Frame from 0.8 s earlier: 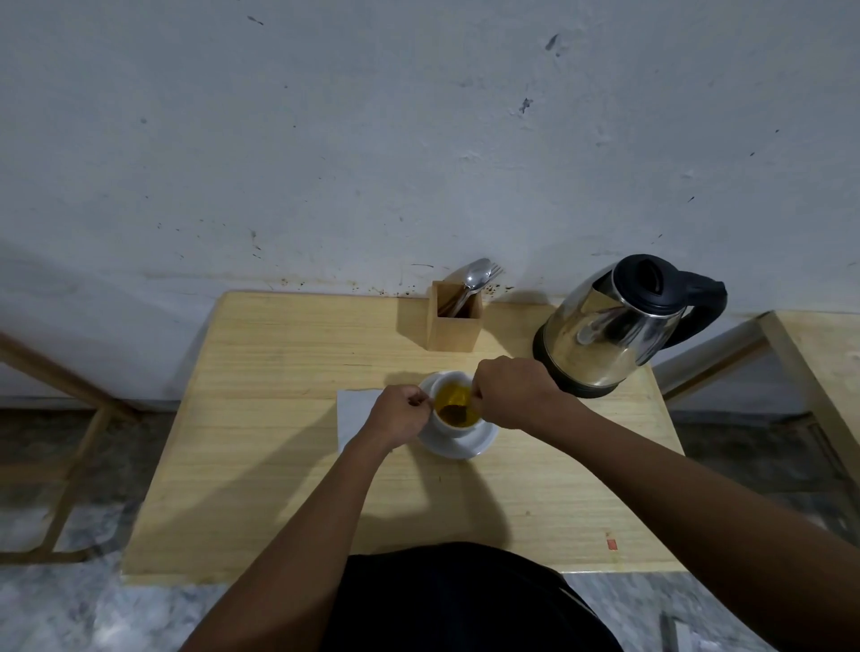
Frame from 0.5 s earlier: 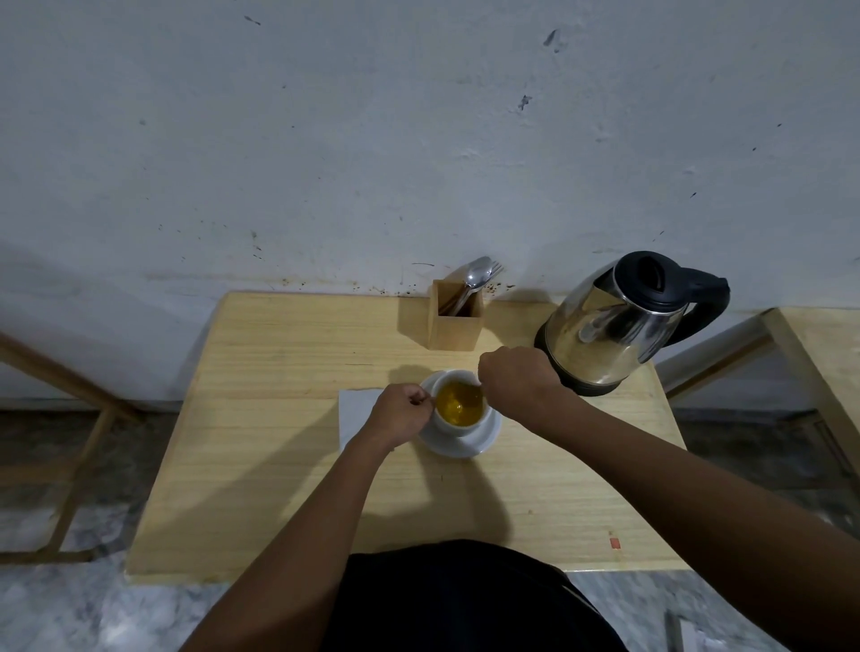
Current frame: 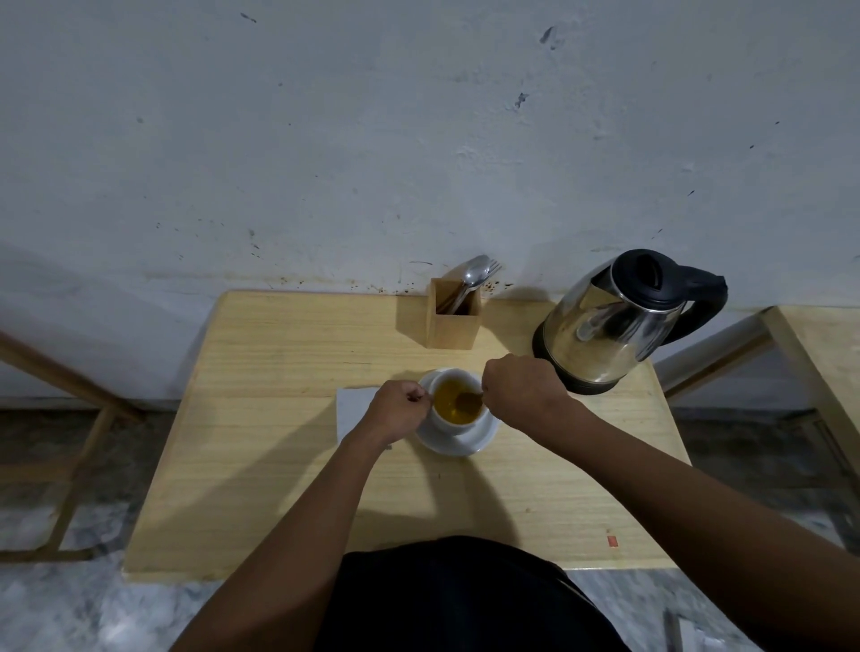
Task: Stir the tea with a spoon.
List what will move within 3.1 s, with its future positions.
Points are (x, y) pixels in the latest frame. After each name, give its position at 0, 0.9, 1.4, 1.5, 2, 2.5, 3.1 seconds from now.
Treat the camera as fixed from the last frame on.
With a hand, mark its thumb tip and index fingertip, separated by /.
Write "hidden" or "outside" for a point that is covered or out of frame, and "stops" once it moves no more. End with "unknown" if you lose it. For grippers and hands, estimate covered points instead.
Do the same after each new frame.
metal teaspoon: (474, 399) (499, 409) (505, 402) (507, 400) (546, 417) (518, 408) (522, 409)
right hand: (493, 378)/(499, 382) (523, 440)/(519, 425) (527, 428)/(521, 415) (528, 424)/(526, 415) (562, 439)/(550, 436) (524, 432)/(525, 439) (533, 437)/(526, 436)

